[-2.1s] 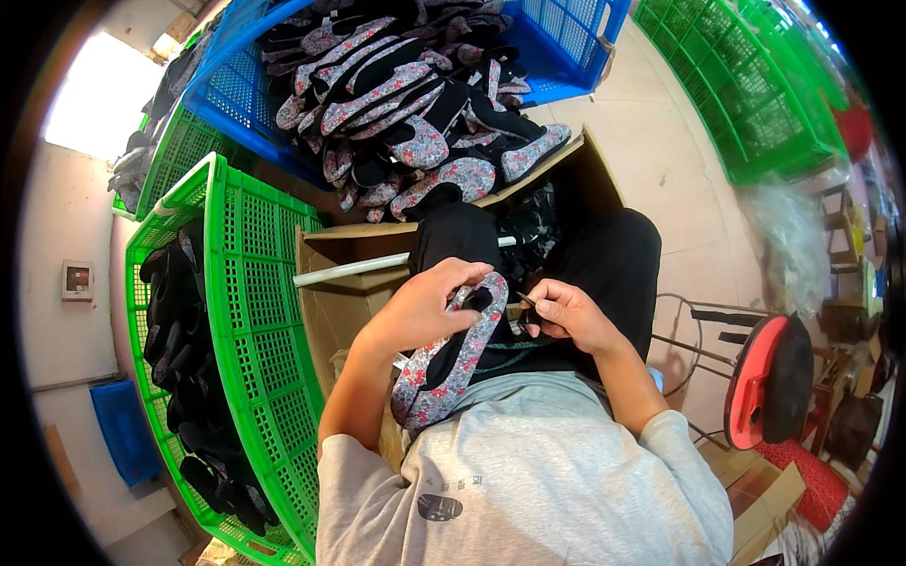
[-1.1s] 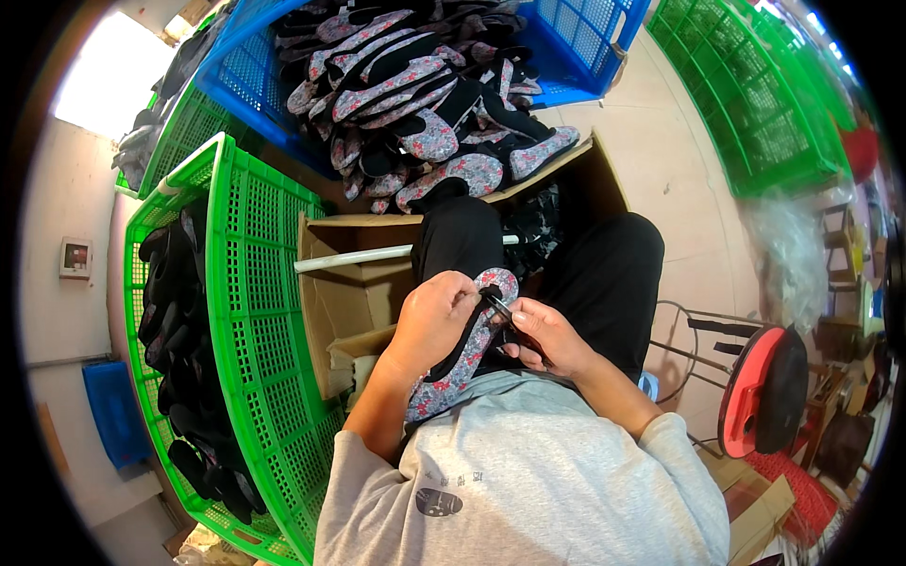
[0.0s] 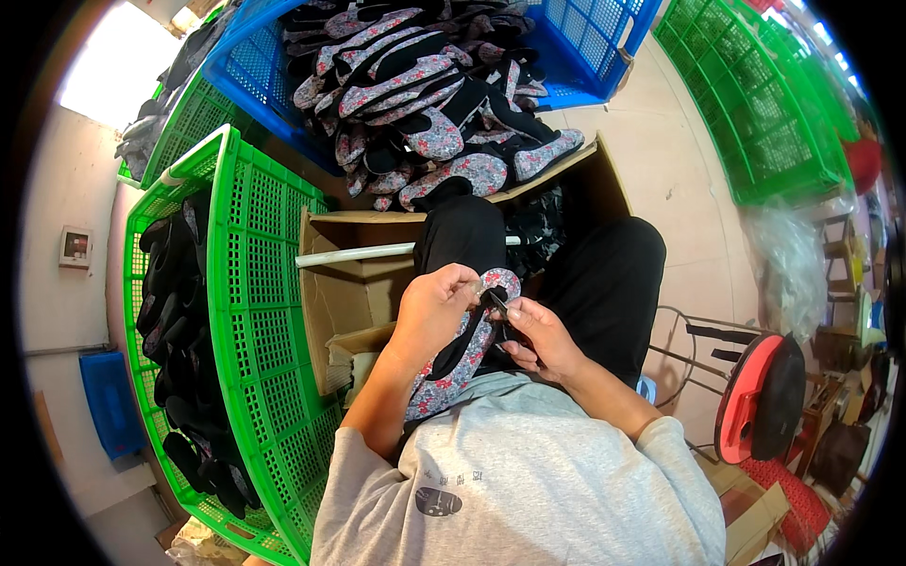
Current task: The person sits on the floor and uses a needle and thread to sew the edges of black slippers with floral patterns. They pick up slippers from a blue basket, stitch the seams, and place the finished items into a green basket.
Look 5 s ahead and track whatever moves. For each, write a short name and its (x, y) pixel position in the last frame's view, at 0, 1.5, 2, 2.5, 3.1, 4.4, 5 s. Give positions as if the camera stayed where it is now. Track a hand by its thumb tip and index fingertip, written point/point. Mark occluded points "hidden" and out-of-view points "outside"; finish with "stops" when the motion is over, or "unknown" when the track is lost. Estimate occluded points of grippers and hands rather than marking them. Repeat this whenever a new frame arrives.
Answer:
small thread snips: (501, 307) (509, 288) (509, 287) (514, 283) (531, 293) (526, 312) (533, 299)
left hand: (473, 289)/(477, 285) (478, 284)/(476, 285) (484, 280)/(479, 281) (482, 264)/(486, 251) (483, 298)/(509, 290) (490, 295)/(495, 285) (491, 300)/(489, 256)
right hand: (514, 309)/(496, 317) (509, 287)/(512, 291) (505, 286)/(513, 291) (510, 272)/(513, 281) (542, 290)/(523, 284) (512, 312)/(509, 303) (511, 305)/(526, 270)

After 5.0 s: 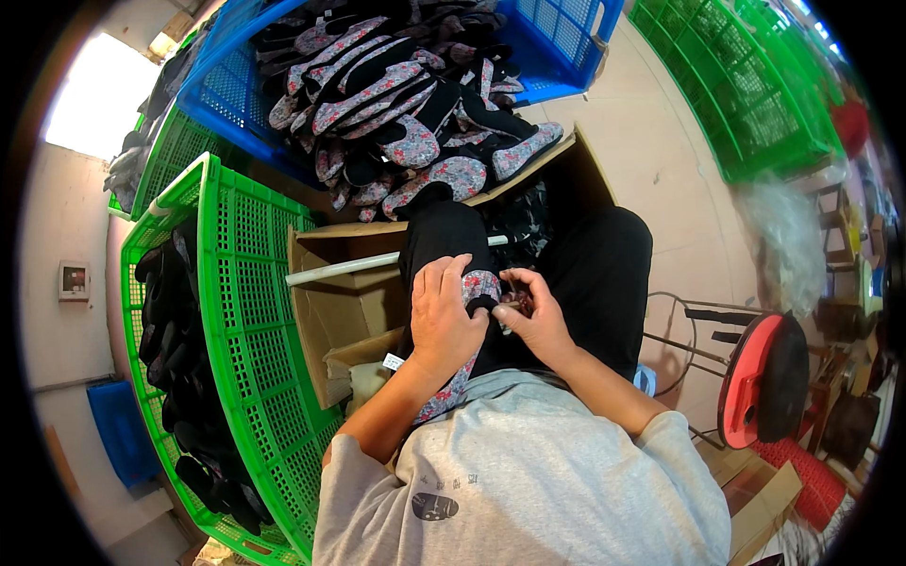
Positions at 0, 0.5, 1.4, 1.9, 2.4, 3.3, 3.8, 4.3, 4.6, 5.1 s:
floral slipper with black lining: (459, 357) (462, 356) (462, 359) (457, 371) (467, 333) (471, 349) stops
small thread snips: (517, 300) (502, 288) (514, 280) (501, 298) (504, 299) (507, 301) (505, 306) (499, 257) stops
left hand: (475, 306)/(467, 262) (462, 309)/(462, 281) (461, 297)/(470, 269) (465, 331)/(479, 337) (452, 308)/(468, 288) (470, 263)/(458, 288) (478, 268)/(465, 273) (475, 270)/(465, 265) stops
right hand: (495, 308)/(508, 272) (490, 312)/(500, 263) (505, 302)/(498, 255) (486, 329)/(474, 279) (473, 299)/(471, 287) (486, 319)/(500, 308) (489, 321)/(502, 309) (494, 273)/(494, 245) stops

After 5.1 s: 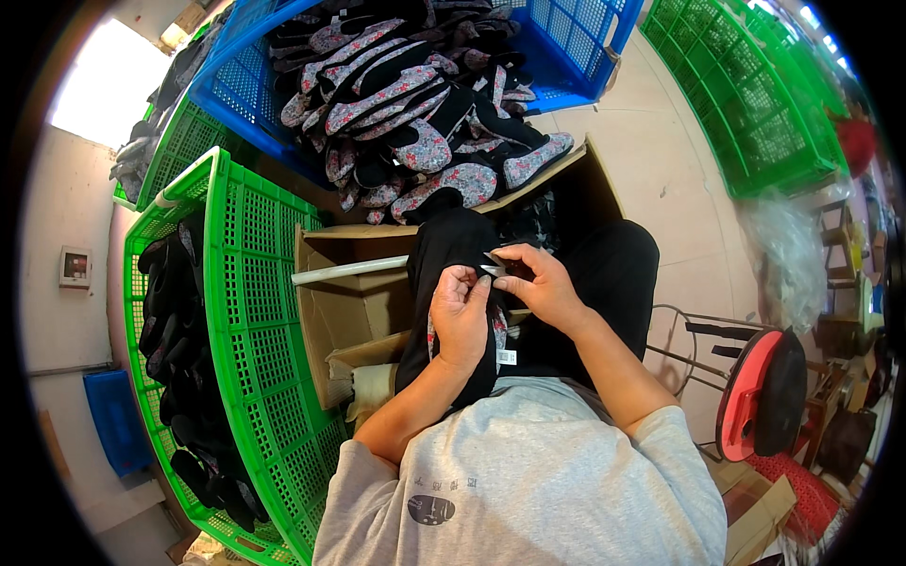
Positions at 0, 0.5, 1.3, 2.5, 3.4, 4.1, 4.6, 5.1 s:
floral slipper with black lining: (483, 351) (483, 351) (482, 349) (464, 328) (465, 328) (460, 319) (461, 311) (467, 305)
small thread snips: (507, 266) (511, 267) (510, 259) (495, 269) (518, 290) (523, 306) (525, 305) (527, 315)
left hand: (487, 278)/(477, 272) (487, 279)/(477, 272) (484, 282)/(470, 275) (473, 250)/(470, 250) (512, 225)/(517, 216) outside outside outside
right hand: (501, 285)/(499, 255) (503, 286)/(500, 259) (503, 275)/(502, 247) (494, 284)/(492, 267) (505, 300)/(505, 275) (507, 318)/(498, 305) (510, 322)/(503, 312) (508, 325)/(504, 316)

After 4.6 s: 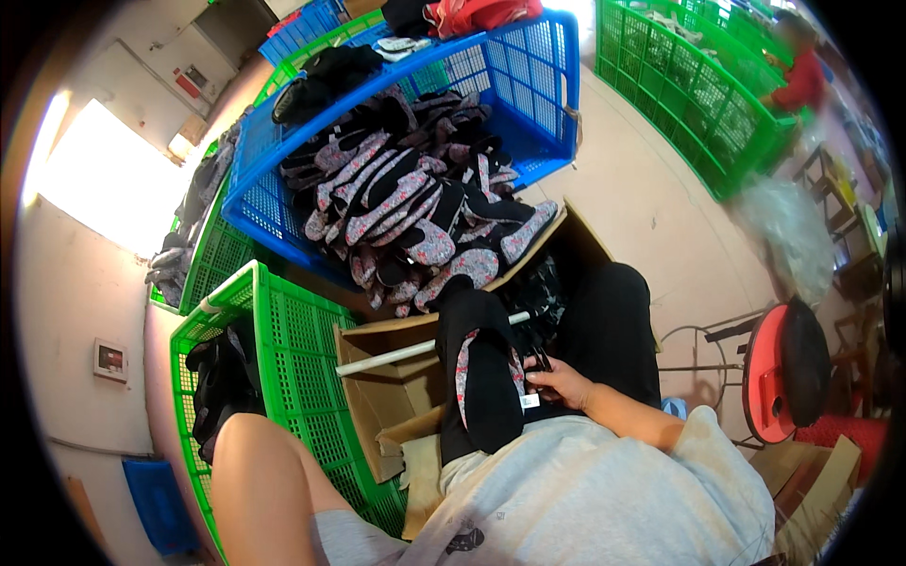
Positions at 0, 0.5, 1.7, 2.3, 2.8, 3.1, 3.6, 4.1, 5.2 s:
floral slipper with black lining: (487, 375) (491, 369) (488, 328) (495, 354) (491, 370) (486, 371) (487, 370) (489, 372) (488, 387)
small thread snips: (541, 359) (545, 368) hidden hidden (540, 366) (535, 367) (535, 364) (533, 368) (521, 340)
left hand: outside outside (695, 497)/(715, 486) (542, 459)/(554, 444) (449, 479)/(452, 486) (427, 466)/(430, 479) (446, 357)/(440, 346) (477, 337)/(472, 330) (471, 351)/(471, 330)
right hand: (530, 376)/(523, 370) (530, 380)/(526, 373) (533, 373)/(528, 371) (528, 376)/(523, 370) (526, 387)/(525, 373) (520, 390)/(523, 371) (517, 388)/(525, 372) (517, 391)/(522, 377) (500, 348)/(504, 339)

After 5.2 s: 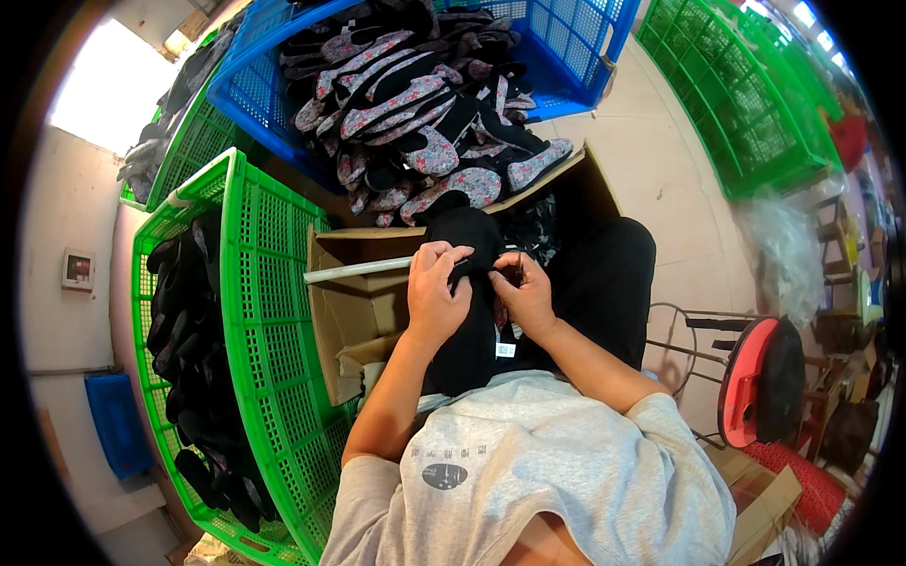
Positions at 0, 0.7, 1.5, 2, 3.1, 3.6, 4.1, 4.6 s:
small thread snips: (515, 273) (520, 269) (521, 270) (523, 267) (515, 247) (489, 254) stops
left hand: (462, 275)/(467, 252) (474, 265)/(473, 259) (448, 243)/(446, 244) (458, 258)/(455, 250) (461, 259)/(456, 256) (464, 252)/(462, 248) stops
right hand: (491, 277)/(497, 268) (492, 272)/(500, 265) (494, 273)/(500, 267) (496, 274)/(501, 265) (503, 259)/(503, 239) (490, 264)/(490, 252) stops

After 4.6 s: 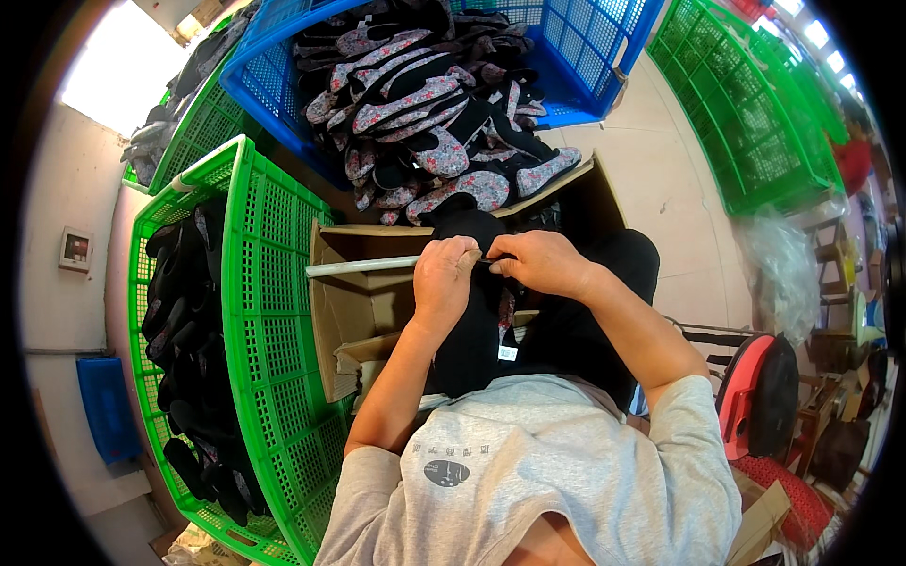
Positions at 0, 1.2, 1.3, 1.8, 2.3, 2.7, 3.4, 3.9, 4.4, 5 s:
small thread snips: (493, 260) (527, 310) (526, 309) (521, 315) (518, 318) (520, 321) (519, 314) (522, 278) (509, 276) (509, 278)
left hand: (477, 253)/(473, 249) (472, 222)/(475, 207) (457, 237)/(454, 218) (454, 290)/(442, 288) (435, 304)/(424, 309) (439, 302)/(425, 307) (483, 277)/(492, 257) stops
right hand: (496, 269)/(497, 261) (504, 327)/(511, 312) (503, 326)/(511, 312) (501, 329)/(513, 322) (504, 331)/(522, 333) (504, 332)/(517, 333) (504, 321)/(517, 320) (518, 283)/(518, 269) (507, 286)/(508, 272) (506, 284)/(507, 271)

